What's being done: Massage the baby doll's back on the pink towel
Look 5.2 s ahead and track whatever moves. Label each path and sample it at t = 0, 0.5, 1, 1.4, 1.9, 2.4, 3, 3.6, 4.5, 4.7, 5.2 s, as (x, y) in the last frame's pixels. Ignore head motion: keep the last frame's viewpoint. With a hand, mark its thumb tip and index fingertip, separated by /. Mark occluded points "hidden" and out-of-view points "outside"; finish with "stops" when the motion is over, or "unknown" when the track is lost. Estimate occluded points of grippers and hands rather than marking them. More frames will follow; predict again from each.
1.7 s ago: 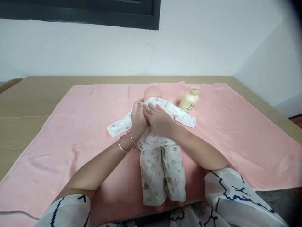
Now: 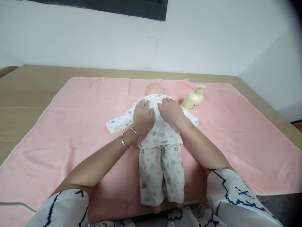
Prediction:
left hand: (152, 109)/(150, 101) (152, 108)/(150, 101) (153, 109)/(151, 103) (153, 109)/(152, 105) (156, 115)/(152, 109) (157, 116)/(153, 108) (156, 114)/(153, 106) (152, 108)/(150, 101) stops
right hand: (160, 103)/(164, 101) (159, 105)/(161, 102) (162, 114)/(161, 112) (161, 111)/(163, 108) (163, 108)/(164, 111) (159, 106)/(161, 106) (158, 104)/(161, 104) (156, 105)/(159, 97) (153, 106)/(159, 97) (153, 106)/(159, 97) (152, 108)/(159, 96)

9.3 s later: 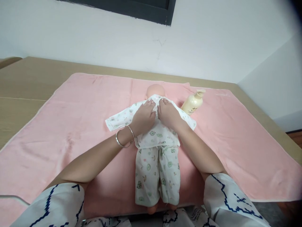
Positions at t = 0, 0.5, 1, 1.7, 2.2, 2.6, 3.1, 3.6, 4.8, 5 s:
left hand: (153, 111)/(155, 104) (155, 115)/(156, 106) (155, 116)/(155, 107) (154, 117)/(157, 108) (153, 111)/(152, 103) (155, 114)/(155, 106) (152, 111)/(152, 109) (150, 110)/(152, 111) (155, 116)/(156, 115) (152, 111)/(154, 113)
right hand: (159, 107)/(160, 101) (159, 107)/(159, 102) (159, 107)/(159, 101) (161, 107)/(158, 107) (160, 106)/(158, 107) (160, 104)/(159, 104) (161, 111)/(161, 117) (161, 111)/(162, 115) (159, 106)/(159, 110) (158, 112)/(159, 116)

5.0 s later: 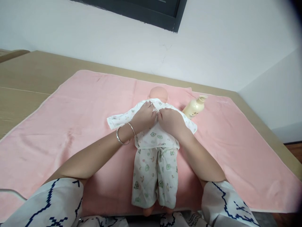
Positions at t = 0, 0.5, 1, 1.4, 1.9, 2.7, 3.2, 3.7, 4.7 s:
left hand: (154, 112)/(155, 114) (155, 112)/(155, 107) (156, 113)/(156, 110) (154, 110)/(155, 109) (157, 118)/(156, 113) (154, 111)/(154, 110) (157, 116)/(157, 108) (157, 115)/(157, 106) (156, 113)/(157, 105)
right hand: (160, 113)/(160, 118) (161, 109)/(161, 113) (161, 107)/(159, 108) (161, 111)/(161, 111) (164, 111)/(163, 117) (163, 114)/(163, 119) (161, 107)/(158, 107) (161, 108)/(159, 104) (161, 112)/(160, 103)

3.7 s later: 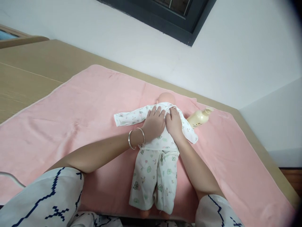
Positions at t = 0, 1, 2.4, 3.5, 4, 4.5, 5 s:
left hand: (164, 119)/(165, 111) (163, 117)/(165, 110) (165, 123)/(164, 113) (165, 123)/(165, 112) (165, 123)/(163, 112) (161, 115)/(161, 107) (160, 117)/(161, 105)
right hand: (169, 114)/(167, 109) (168, 117)/(168, 109) (170, 117)/(166, 109) (171, 117)/(168, 109) (171, 117)/(168, 110) (168, 119)/(167, 111) (165, 121)/(164, 110)

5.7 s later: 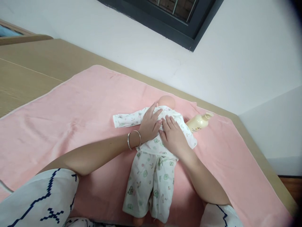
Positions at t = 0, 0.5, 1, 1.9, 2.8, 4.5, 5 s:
left hand: (160, 120)/(162, 110) (166, 138)/(170, 128) (199, 146)/(198, 145) (202, 100)/(203, 103) (182, 99)/(192, 105) (177, 108)/(185, 93) (172, 110)/(182, 99)
right hand: (160, 131)/(161, 119) (189, 155)/(181, 132) (229, 129)/(226, 116) (214, 119)/(205, 117) (209, 116)/(206, 111) unknown

